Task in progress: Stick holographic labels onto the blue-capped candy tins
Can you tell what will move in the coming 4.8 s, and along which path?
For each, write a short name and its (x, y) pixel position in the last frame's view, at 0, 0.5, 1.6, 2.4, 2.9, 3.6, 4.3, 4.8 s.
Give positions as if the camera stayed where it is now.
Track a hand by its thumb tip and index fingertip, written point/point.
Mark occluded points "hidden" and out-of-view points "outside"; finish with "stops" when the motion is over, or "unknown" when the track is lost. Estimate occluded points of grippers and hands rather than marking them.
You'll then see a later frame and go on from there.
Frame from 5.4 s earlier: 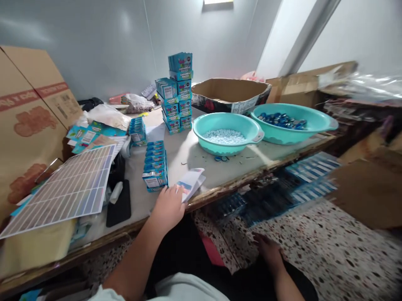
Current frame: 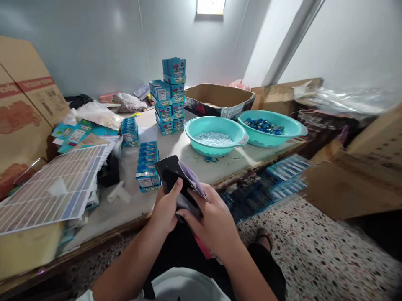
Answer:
black smartphone: (174, 181) (163, 195) (180, 166) (185, 166) (185, 168) (186, 169) (185, 170) (182, 171)
white holographic label backing strip: (192, 182) (206, 195) (204, 168) (194, 170) (196, 173) (198, 168) (198, 167) (195, 166)
left hand: (181, 174)/(179, 175) (140, 175)/(169, 177) (155, 151)/(187, 154) (172, 154)/(187, 155) (173, 156)/(188, 156) unknown
right hand: (182, 205)/(184, 187) (200, 192)/(194, 191) (193, 171)/(194, 165) (185, 180)/(183, 169) (186, 183)/(184, 171) (189, 174)/(186, 173) (192, 170)/(187, 175) (191, 169)/(186, 178)

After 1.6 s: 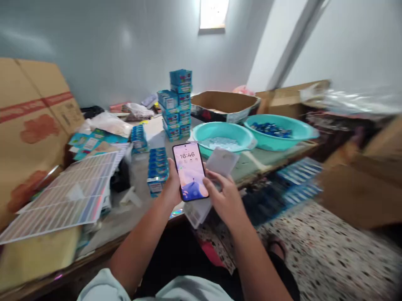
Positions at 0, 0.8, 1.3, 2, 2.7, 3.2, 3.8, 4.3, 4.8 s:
white holographic label backing strip: (215, 174) (203, 175) (205, 178) (207, 174) stops
left hand: (166, 157)/(197, 160) (181, 160)/(195, 161) (182, 162)/(196, 162) unknown
right hand: (204, 177)/(204, 170) (195, 185)/(192, 175) (196, 189)/(193, 177) (198, 179)/(195, 179) (201, 175)/(196, 181) (200, 175)/(195, 184) (192, 184)/(193, 183) (197, 178)/(195, 184) (193, 182)/(194, 184)

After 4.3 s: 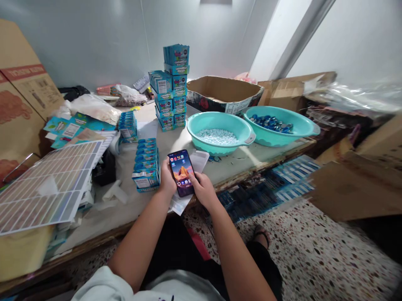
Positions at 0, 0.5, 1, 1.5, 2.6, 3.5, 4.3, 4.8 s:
right hand: (187, 173)/(185, 179) (183, 177)/(185, 179) (188, 174)/(187, 179) (188, 173)/(188, 181) (191, 170)/(189, 182) (189, 172)/(187, 182) (189, 172)/(188, 179) (191, 170)/(191, 166)

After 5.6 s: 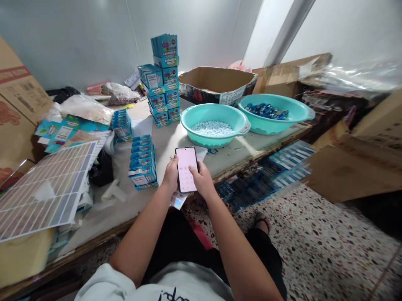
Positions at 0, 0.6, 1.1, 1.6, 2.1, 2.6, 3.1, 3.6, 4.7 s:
right hand: (188, 165)/(188, 161) (190, 165)/(188, 161) (184, 171)/(185, 159) (179, 180)/(183, 158) (190, 170)/(185, 157) (188, 172)/(185, 158) (186, 174)/(186, 156) (187, 170)/(186, 157) (189, 165)/(187, 160)

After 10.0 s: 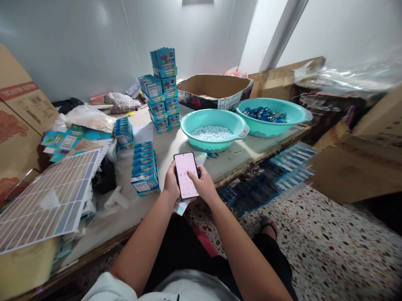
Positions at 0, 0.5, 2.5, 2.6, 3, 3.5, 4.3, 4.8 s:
right hand: (187, 171)/(191, 171) (193, 169)/(189, 169) (187, 173)/(188, 171) (189, 171)/(188, 171) (189, 173)/(187, 171) (184, 180)/(186, 169) (185, 178)/(184, 167) (188, 179)/(185, 169)

